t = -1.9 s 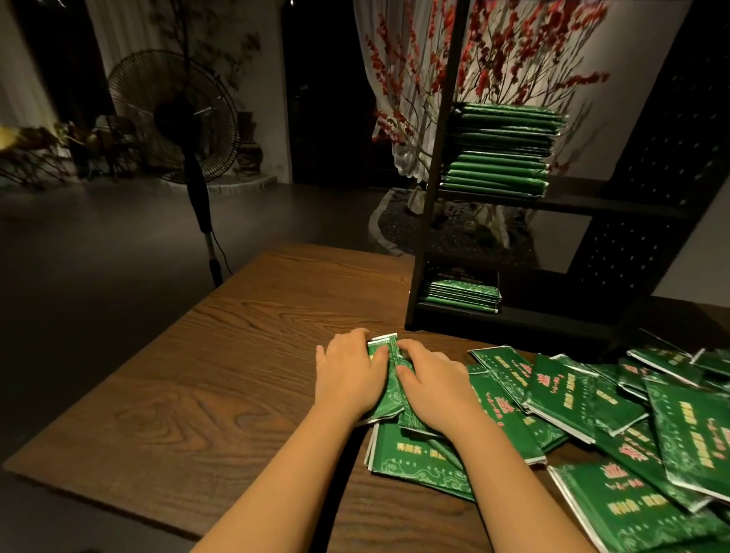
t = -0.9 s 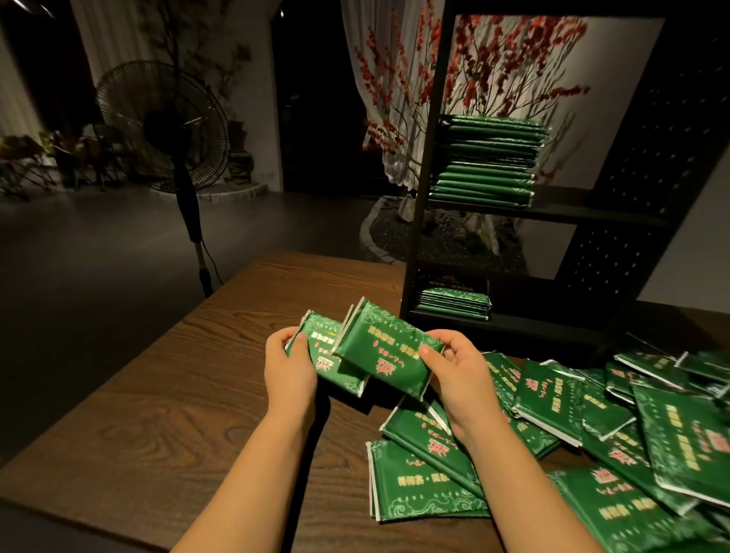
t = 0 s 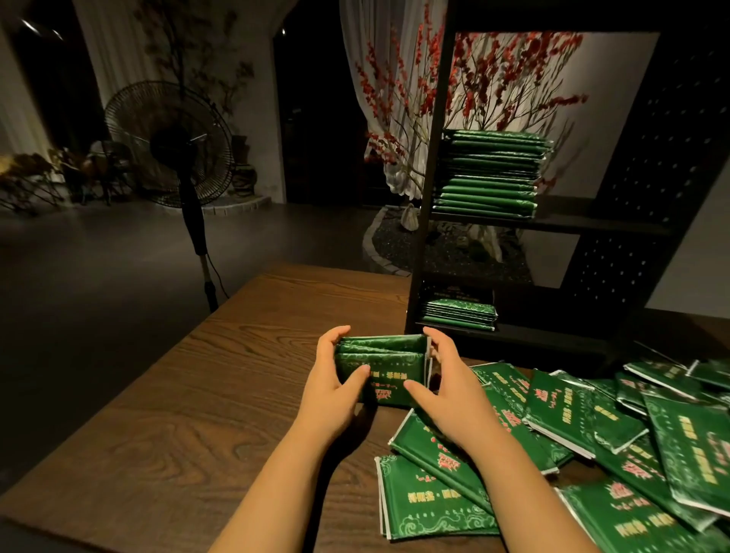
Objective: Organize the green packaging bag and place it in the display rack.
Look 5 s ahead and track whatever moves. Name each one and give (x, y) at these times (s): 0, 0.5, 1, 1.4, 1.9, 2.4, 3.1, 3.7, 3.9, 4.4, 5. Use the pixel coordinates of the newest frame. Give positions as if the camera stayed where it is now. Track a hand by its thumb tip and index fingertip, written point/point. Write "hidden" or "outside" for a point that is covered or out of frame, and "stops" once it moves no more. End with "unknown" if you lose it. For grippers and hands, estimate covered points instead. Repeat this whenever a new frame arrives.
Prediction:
bunch of green packets: (384, 368) (384, 369) (393, 368) (435, 321) (615, 229) (606, 211) stops
bunch of green packets: (445, 456) (445, 456) (445, 456) (445, 456) (445, 456) (445, 456) (445, 456) (445, 456) (445, 456) (469, 449) (491, 435)
left hand: (363, 367)/(350, 326) (358, 379)/(341, 327) (359, 376)/(357, 367) (396, 338)/(400, 328) (565, 242)/(565, 259) (578, 203)/(577, 222) (573, 215)/(580, 213) (481, 345)/(484, 339) (447, 400)/(445, 382) (456, 434)/(437, 370) (425, 414)/(410, 393)
right hand: (403, 381)/(420, 326) (408, 376)/(425, 331) (421, 380)/(438, 347) (469, 343)/(471, 328) (679, 233)/(705, 229) (671, 227)/(666, 219) (653, 222)/(640, 218) (483, 341)/(482, 344) (470, 364)/(465, 366) (438, 388)/(433, 380) (579, 337)/(524, 359)

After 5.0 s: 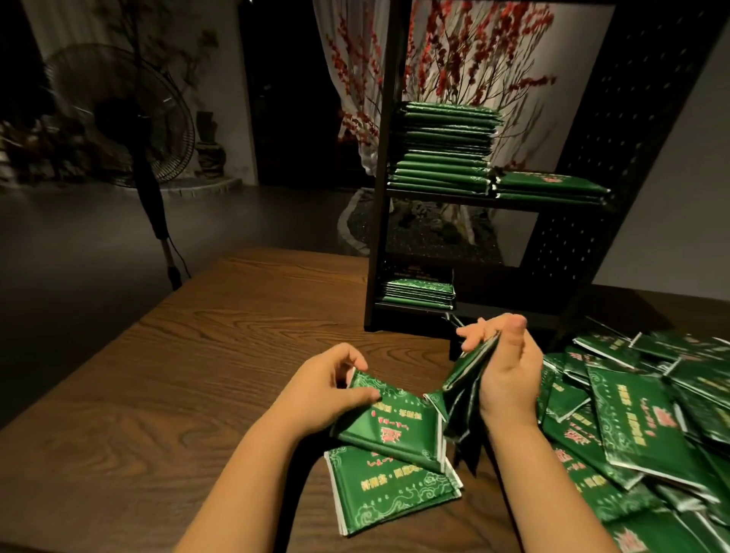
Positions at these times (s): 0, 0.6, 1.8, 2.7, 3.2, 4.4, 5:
bunch of green packets: (428, 410) (423, 358) (419, 347) (418, 341) (389, 321) (361, 379) (393, 341)
left hand: (380, 393)/(365, 373) (298, 321)/(292, 298) (378, 347)/(376, 334) (400, 354)/(400, 336) (391, 336)/(385, 336) (338, 387)/(329, 348) (362, 359)/(363, 344)
right hand: (522, 312)/(472, 335) (512, 324)/(493, 311) (460, 325)/(448, 320) (471, 326)/(466, 335) (418, 330)/(432, 331) (376, 384)/(386, 352) (416, 343)/(421, 322)

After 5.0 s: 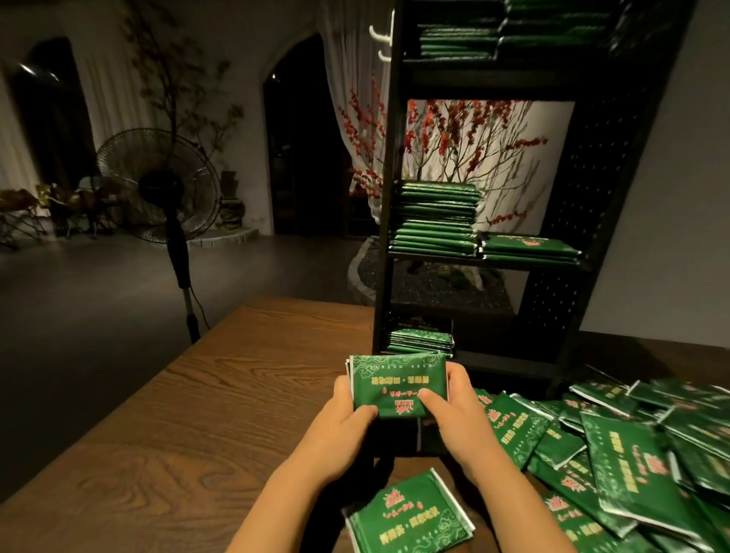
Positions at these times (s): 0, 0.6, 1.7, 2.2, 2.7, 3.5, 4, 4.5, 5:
bunch of green packets: (398, 385) (532, 267) (527, 232) stops
bunch of green packets: (409, 519) (409, 519) (409, 519) (409, 519) (409, 519) (396, 492) (383, 485) (404, 455) (425, 472)
left hand: (370, 403)/(371, 389) (494, 278)/(495, 292) (501, 219)/(501, 233) (504, 247)/(510, 258) (431, 361)/(425, 378) (411, 445)/(391, 429) (401, 451)/(379, 410) (412, 418)/(406, 405) (451, 456)/(431, 411)
right hand: (419, 388)/(424, 368) (583, 276)/(581, 272) (579, 220)/(587, 231) (525, 256)/(519, 270) (454, 364)/(455, 380) (449, 424)/(449, 415) (443, 429)/(455, 403) (451, 420)/(440, 432) (471, 434)/(457, 409)

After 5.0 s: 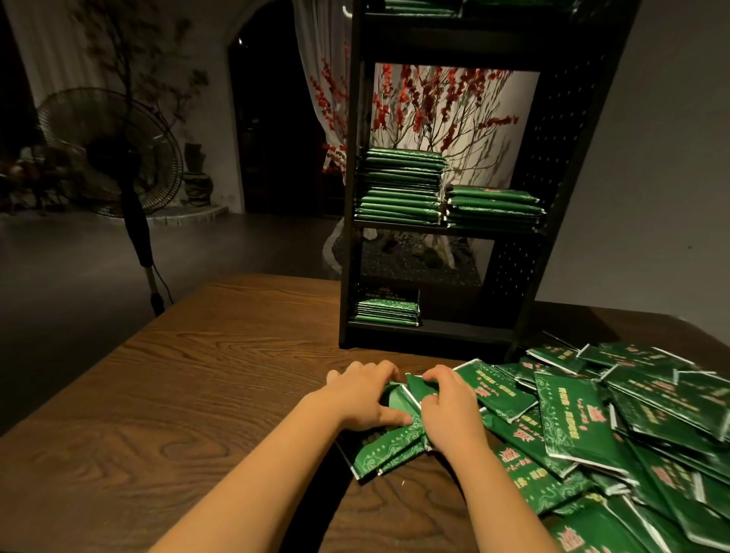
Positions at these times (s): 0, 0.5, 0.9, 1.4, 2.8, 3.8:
bunch of green packets: (388, 433) (389, 442) (409, 467) (374, 419) (380, 387) (377, 390)
left hand: (412, 417)/(396, 378) (397, 407)/(365, 399) (415, 432)/(402, 427) (371, 389)/(371, 392) (357, 402)/(346, 352) (358, 411)/(358, 371)
right hand: (433, 397)/(421, 374) (430, 384)/(434, 367) (439, 388)/(438, 369) (442, 392)/(441, 366) (398, 398)/(408, 361) (388, 409)/(392, 382)

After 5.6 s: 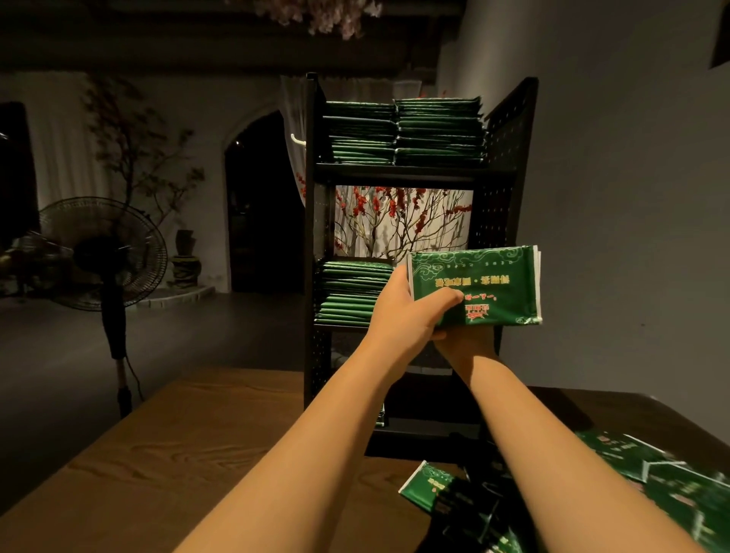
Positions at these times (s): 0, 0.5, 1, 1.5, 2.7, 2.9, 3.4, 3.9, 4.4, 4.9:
bunch of green packets: (473, 286) (477, 283) (445, 271) (454, 275) (439, 282) stops
bunch of green packets: hidden hidden hidden hidden hidden hidden hidden (471, 499) (482, 539) (471, 545)
left hand: (457, 290)/(442, 269) (462, 284)/(445, 265) (429, 273)/(421, 272) (425, 279)/(427, 284) (414, 301)/(415, 291) (420, 299)/(422, 281) (419, 298)/(417, 280) (448, 354)/(457, 349) outside/(476, 519) outside/(478, 527)

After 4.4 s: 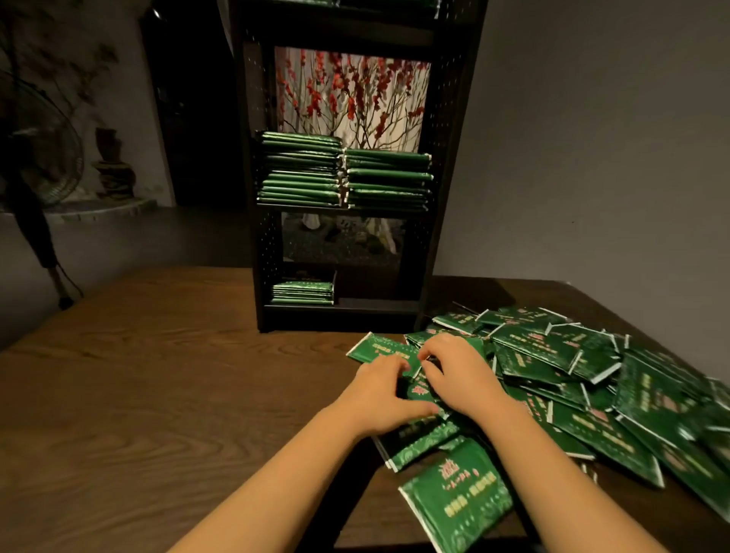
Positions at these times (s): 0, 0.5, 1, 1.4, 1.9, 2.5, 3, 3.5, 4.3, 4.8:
bunch of green packets: (411, 374) (402, 380) (335, 386) (286, 389) (298, 390) (293, 387) (285, 375) (271, 330) (294, 362) (305, 360)
loose overlapping green packets: (447, 473) (438, 470) (359, 466) (303, 460) (289, 453) stops
left hand: (438, 407)/(409, 366) (426, 440)/(410, 372) (349, 433)/(341, 388) (306, 427)/(285, 375) (265, 396)/(258, 363) (265, 388)/(260, 353) (214, 380)/(224, 347) (194, 338)/(200, 308) (280, 332)/(274, 317) (297, 374)/(283, 339)
right hand: (422, 359)/(416, 357) (407, 387)/(406, 377) (334, 397)/(339, 377) (297, 422)/(312, 365) (332, 382)/(340, 362) (309, 390)/(307, 352) (331, 355)/(327, 332) (322, 327)/(322, 301) (301, 353)/(306, 335) (334, 366)/(333, 345)

